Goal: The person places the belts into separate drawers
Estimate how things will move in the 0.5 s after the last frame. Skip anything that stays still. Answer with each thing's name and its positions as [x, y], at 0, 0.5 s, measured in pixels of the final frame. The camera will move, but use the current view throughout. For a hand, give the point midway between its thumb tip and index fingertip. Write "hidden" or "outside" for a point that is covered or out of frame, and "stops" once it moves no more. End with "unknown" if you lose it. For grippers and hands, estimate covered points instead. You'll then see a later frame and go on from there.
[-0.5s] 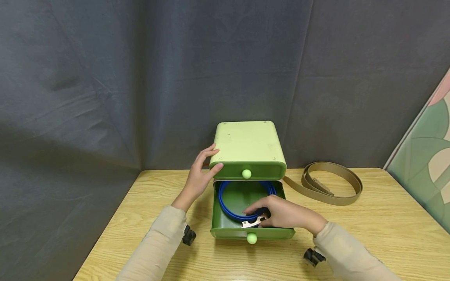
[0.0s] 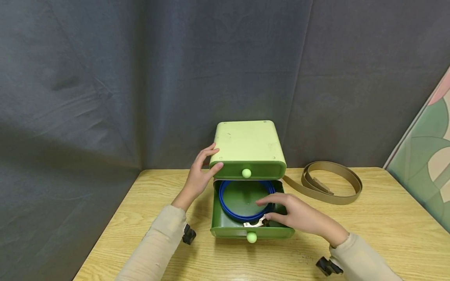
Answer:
right hand: [264, 210] [288, 211]

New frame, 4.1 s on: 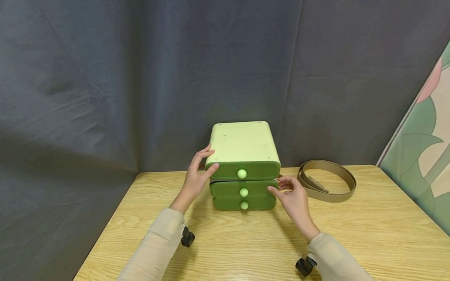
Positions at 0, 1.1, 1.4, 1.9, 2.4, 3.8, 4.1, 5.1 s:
left hand: [221, 158] [220, 157] [216, 162] [218, 175] [221, 178] stops
right hand: [278, 184] [274, 197] [268, 200] [264, 201] [258, 201] [247, 206] [246, 207] [246, 212]

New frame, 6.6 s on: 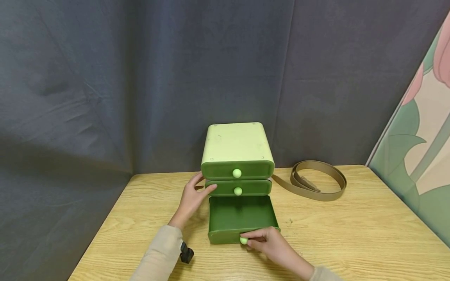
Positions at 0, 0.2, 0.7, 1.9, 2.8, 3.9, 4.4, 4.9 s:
brown belt: [316, 181] [316, 181] [316, 181] [316, 181] [316, 180] [314, 180] [311, 180] [309, 191]
right hand: [248, 241] [248, 245] [253, 248] [302, 195] [309, 176] [307, 183] [313, 181] [315, 191]

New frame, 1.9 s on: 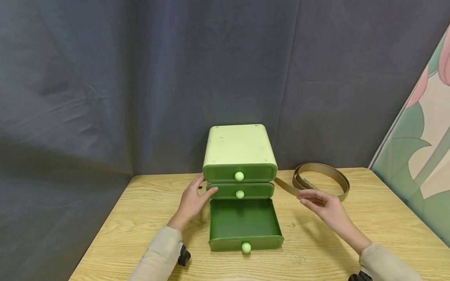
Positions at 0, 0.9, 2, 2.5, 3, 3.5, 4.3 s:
brown belt: [319, 183] [319, 182] [317, 183] [315, 183] [313, 194] [314, 207] [294, 222]
right hand: [305, 198] [312, 179] [310, 185] [316, 183] [318, 194] [323, 207] [304, 227]

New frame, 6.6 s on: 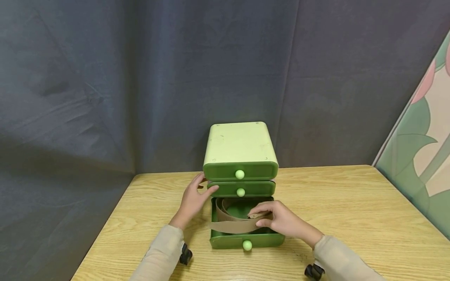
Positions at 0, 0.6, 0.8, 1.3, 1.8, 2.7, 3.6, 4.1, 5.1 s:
green drawer with round knob: [247, 240] [247, 240] [247, 240] [247, 240] [247, 240] [248, 240] [243, 232] [242, 221] [242, 208]
right hand: [256, 220] [257, 228] [256, 228] [262, 219] [280, 221] [285, 231] [278, 225] [277, 212] [275, 200]

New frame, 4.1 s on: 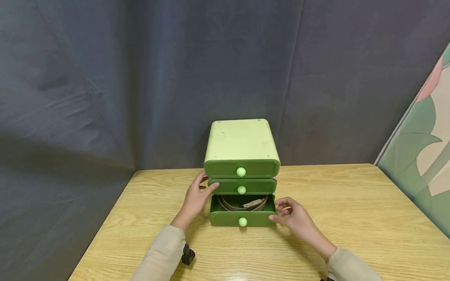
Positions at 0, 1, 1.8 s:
green drawer with round knob: [243, 219] [242, 205] [243, 203]
right hand: [278, 211] [276, 199] [274, 198]

